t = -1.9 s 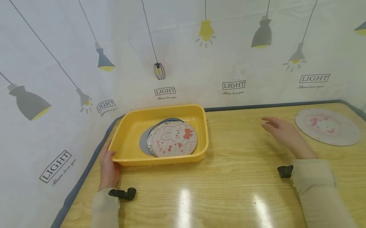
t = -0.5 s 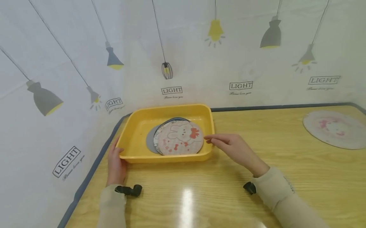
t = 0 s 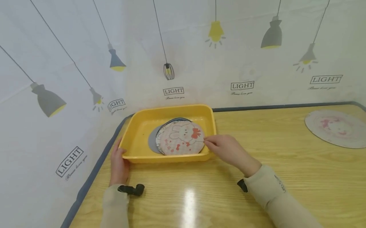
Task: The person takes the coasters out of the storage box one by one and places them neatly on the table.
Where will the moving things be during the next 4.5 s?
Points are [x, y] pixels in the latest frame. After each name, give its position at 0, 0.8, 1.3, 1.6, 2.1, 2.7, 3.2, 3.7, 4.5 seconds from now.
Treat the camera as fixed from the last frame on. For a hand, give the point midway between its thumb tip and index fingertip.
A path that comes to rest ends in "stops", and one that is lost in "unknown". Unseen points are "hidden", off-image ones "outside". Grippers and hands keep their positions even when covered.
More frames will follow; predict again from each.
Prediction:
pink bunny coaster with red bow: [182, 138] [182, 138] [182, 138] [182, 138] [182, 138] [179, 138] [178, 136] [179, 134] [184, 125]
right hand: [203, 142] [195, 136] [190, 132] [190, 132] [189, 137] [190, 131] [187, 132] [188, 127] [194, 119]

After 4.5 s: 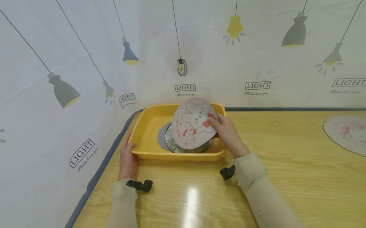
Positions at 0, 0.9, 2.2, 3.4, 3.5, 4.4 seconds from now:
pink bunny coaster with red bow: [195, 124] [219, 117] [231, 124] [242, 119] [244, 118] [270, 111]
right hand: [207, 117] [232, 113] [244, 120] [257, 124] [258, 124] [280, 122]

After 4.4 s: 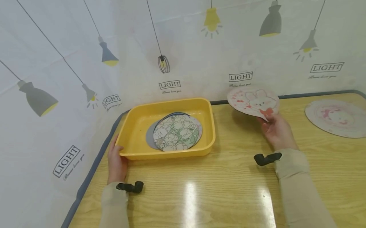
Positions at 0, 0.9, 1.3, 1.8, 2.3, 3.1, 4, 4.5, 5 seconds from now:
pink bunny coaster with red bow: [253, 103] [274, 103] [280, 106] [284, 109] [287, 110] [281, 112] [280, 113] stops
right hand: [263, 112] [277, 113] [281, 117] [282, 117] [284, 120] [276, 118] [278, 119] [282, 120] [294, 119]

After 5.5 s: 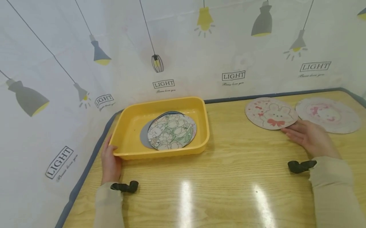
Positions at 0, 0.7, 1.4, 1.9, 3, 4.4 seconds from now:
right hand: [289, 118] [296, 113] [270, 111] [253, 112] [213, 120] [185, 120]

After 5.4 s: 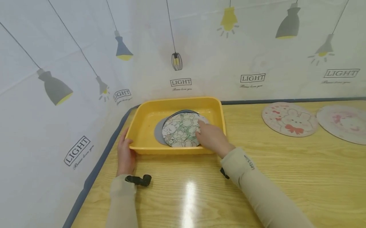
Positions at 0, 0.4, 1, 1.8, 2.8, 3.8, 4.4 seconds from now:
right hand: [197, 126] [195, 131] [196, 130] [194, 129] [194, 126] [199, 123] [200, 119]

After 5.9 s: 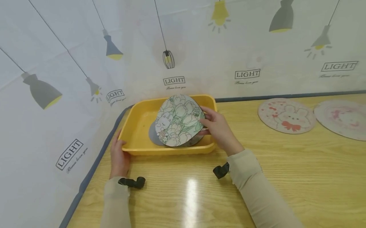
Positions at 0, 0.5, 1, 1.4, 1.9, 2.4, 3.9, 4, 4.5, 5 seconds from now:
green tulip-patterned coaster: [180, 120] [180, 119] [189, 115] [197, 112] [210, 110] [216, 114] [229, 111] [229, 111] [235, 107] [238, 106]
right hand: [199, 112] [200, 111] [210, 109] [218, 107] [229, 107] [234, 109] [250, 109] [249, 108] [255, 106] [259, 106]

